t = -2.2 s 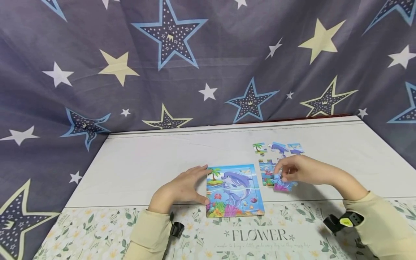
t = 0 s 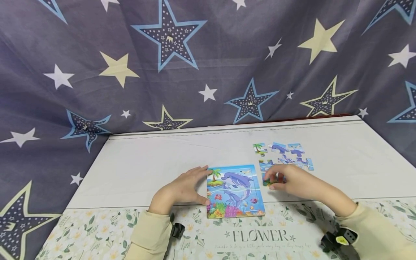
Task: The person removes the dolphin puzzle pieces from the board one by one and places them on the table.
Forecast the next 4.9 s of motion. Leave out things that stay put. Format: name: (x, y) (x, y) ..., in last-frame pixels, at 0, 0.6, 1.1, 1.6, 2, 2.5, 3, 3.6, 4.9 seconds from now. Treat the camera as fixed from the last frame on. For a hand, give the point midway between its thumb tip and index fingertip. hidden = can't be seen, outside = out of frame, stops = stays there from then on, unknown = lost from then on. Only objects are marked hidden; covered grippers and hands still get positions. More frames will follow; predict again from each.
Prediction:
blue corner puzzle piece with small fish: (254, 204) (254, 204) (251, 204) (250, 204) (250, 203) (252, 203) (259, 199) (278, 190) (304, 178)
right hand: (262, 184) (246, 196) (241, 200) (240, 200) (240, 202) (242, 198) (251, 189) (268, 178) (295, 168)

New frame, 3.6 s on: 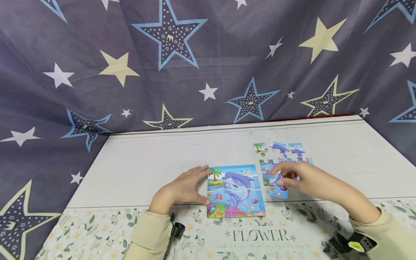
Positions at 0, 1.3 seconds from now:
blue corner puzzle piece with small fish: (278, 190) (305, 178)
right hand: (269, 178) (296, 168)

